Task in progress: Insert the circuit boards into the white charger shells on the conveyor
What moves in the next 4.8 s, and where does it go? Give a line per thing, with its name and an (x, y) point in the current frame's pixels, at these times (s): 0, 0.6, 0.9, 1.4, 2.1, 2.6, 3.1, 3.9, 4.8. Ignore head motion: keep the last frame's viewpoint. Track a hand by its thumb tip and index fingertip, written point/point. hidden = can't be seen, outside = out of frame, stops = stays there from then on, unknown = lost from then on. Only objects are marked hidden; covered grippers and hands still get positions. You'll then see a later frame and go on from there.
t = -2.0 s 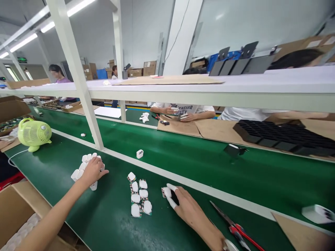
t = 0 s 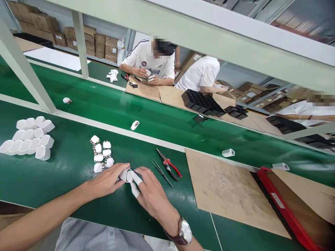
white charger shell: (125, 174) (125, 175) (127, 174) (128, 176) (121, 134) (120, 121) stops
white charger shell: hidden hidden hidden hidden hidden hidden hidden (43, 126) (127, 173)
white-capped circuit board: (67, 100) (67, 100) (67, 100) (67, 100) (67, 100) (67, 100) (110, 150) (141, 170) (148, 181)
white-capped circuit board: hidden (60, 102) (60, 102) (60, 102) (60, 102) (86, 111) (100, 116) (86, 141) (86, 141)
left hand: (123, 180)/(130, 165) (123, 182)/(128, 165) (121, 182)/(128, 161) (124, 184)/(129, 171) (118, 133)/(116, 133) (100, 117)/(96, 104) (104, 119)/(100, 115) (49, 130)/(47, 121) (124, 180)/(132, 165)
right hand: (139, 186)/(132, 182) (132, 184)/(127, 177) (129, 183)/(123, 174) (136, 179)/(133, 169) (143, 176)/(138, 170) (134, 164)/(128, 157) (127, 152)/(118, 145) (139, 171)/(133, 165) (142, 182)/(134, 173)

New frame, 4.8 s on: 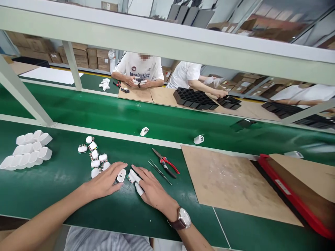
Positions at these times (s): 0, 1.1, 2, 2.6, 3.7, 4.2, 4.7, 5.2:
white charger shell: (121, 176) (112, 175) (115, 177) (126, 176) (92, 119) stops
white charger shell: hidden hidden hidden hidden (44, 139) (68, 152) (121, 177) (118, 175)
white-capped circuit board: (131, 177) (103, 173) hidden hidden hidden hidden hidden hidden
white-capped circuit board: (106, 166) (106, 166) (106, 166) (106, 166) (108, 169) (120, 173) (129, 181) (132, 180)
left hand: (121, 183)/(127, 167) (121, 184)/(125, 167) (121, 188)/(125, 165) (122, 184)/(127, 182) (59, 140)/(55, 136) (71, 161)/(71, 161) (121, 184)/(123, 167) (121, 182)/(126, 175)
right hand: (139, 183)/(130, 175) (132, 186)/(126, 179) (125, 189)/(121, 182) (137, 178)/(134, 169) (111, 175)/(107, 170) (123, 177)/(118, 169) (133, 188)/(130, 177) (135, 186)/(132, 175)

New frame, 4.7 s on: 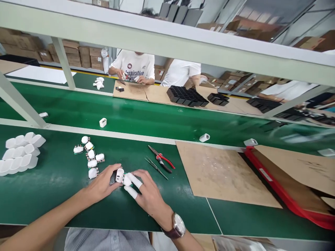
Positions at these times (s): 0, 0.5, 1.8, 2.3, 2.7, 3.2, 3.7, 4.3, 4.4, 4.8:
white charger shell: (119, 176) (115, 172) (113, 174) (113, 173) (112, 175) (114, 174) (122, 169) (81, 117) stops
white-capped circuit board: (43, 115) (43, 115) (43, 115) (43, 115) (43, 115) (43, 115) (43, 115) (43, 115) (43, 115) (104, 140)
left hand: (119, 183)/(121, 166) (119, 181)/(124, 174) (118, 185)/(122, 166) (118, 186)/(122, 167) (115, 188)/(120, 165) (120, 185)/(121, 175) (115, 169)/(119, 170) (62, 117)/(57, 111) (30, 122)/(25, 118) (35, 166)/(32, 167)
right hand: (131, 185)/(128, 175) (133, 183)/(130, 172) (131, 182)/(127, 185) (122, 188)/(119, 180) (122, 186)/(118, 183) (131, 175)/(127, 169) (138, 177)/(133, 171) (118, 139)/(118, 132) (111, 129)/(113, 124) (118, 146)/(116, 139)

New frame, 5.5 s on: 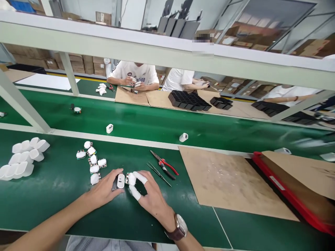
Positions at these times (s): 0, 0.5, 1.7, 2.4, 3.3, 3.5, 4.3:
white charger shell: (120, 181) (121, 183) (121, 183) (129, 183) (138, 175) (140, 177) (93, 123)
white-capped circuit board: (131, 179) (120, 184) hidden hidden hidden hidden hidden
left hand: (121, 189)/(123, 170) (121, 188)/(123, 170) (121, 191)/(124, 175) (125, 179)/(125, 182) (136, 172)/(137, 171) (138, 172)/(139, 171) (95, 122)/(93, 118)
right hand: (134, 184)/(132, 172) (133, 190)/(127, 184) (129, 182)/(126, 172) (126, 190)/(129, 169) (138, 182)/(146, 163) (139, 184)/(148, 165) (146, 180)/(146, 165)

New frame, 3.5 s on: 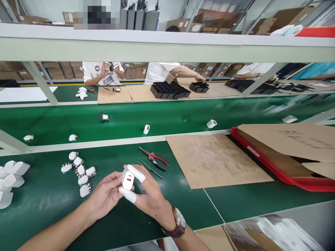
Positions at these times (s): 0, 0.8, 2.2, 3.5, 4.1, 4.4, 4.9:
white charger shell: (128, 179) (73, 132) (148, 133) stops
white charger shell: hidden hidden (21, 182) (80, 198) (81, 196) (81, 195) (84, 193)
white-capped circuit board: (73, 137) (73, 137) (94, 182) (53, 205) (64, 198) (76, 195) hidden
left hand: (123, 176)/(125, 174) (78, 131)/(74, 127) (40, 184)/(40, 184) (117, 197)/(116, 183) (113, 193)/(114, 183) (117, 196)/(115, 187) (116, 197)/(116, 188)
right hand: (124, 189)/(128, 168) (136, 180)/(134, 165) (113, 177)/(108, 172) (121, 197)/(114, 183) (120, 198)/(112, 189) (117, 201)/(113, 194) (113, 201)/(108, 195)

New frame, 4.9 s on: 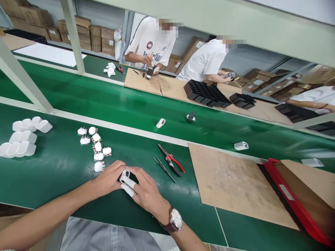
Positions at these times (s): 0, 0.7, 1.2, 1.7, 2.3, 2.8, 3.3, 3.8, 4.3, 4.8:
white charger shell: (125, 176) (129, 171) (140, 172) (151, 179) (150, 119) stops
white charger shell: hidden hidden hidden hidden hidden (12, 149) (126, 171) (126, 174) (125, 176) (128, 171)
white-capped circuit board: (107, 151) (107, 151) (107, 151) (107, 151) (106, 151) (121, 162) (140, 176) (132, 176) (129, 177) hidden
left hand: (126, 181)/(129, 174) (128, 186)/(129, 171) (132, 175)/(132, 176) (136, 172)/(136, 173) (83, 111)/(81, 103) (30, 154)/(30, 153) (126, 178)/(130, 163) (123, 178)/(130, 163) (124, 180)/(129, 162) (123, 178)/(130, 176)
right hand: (126, 185)/(123, 178) (137, 179)/(135, 167) (133, 185)/(141, 163) (133, 182)/(143, 160) (115, 161)/(105, 151) (126, 167)/(120, 159) (141, 182)/(144, 169) (140, 182)/(133, 176) (131, 186)/(129, 172) (139, 176)/(137, 164)

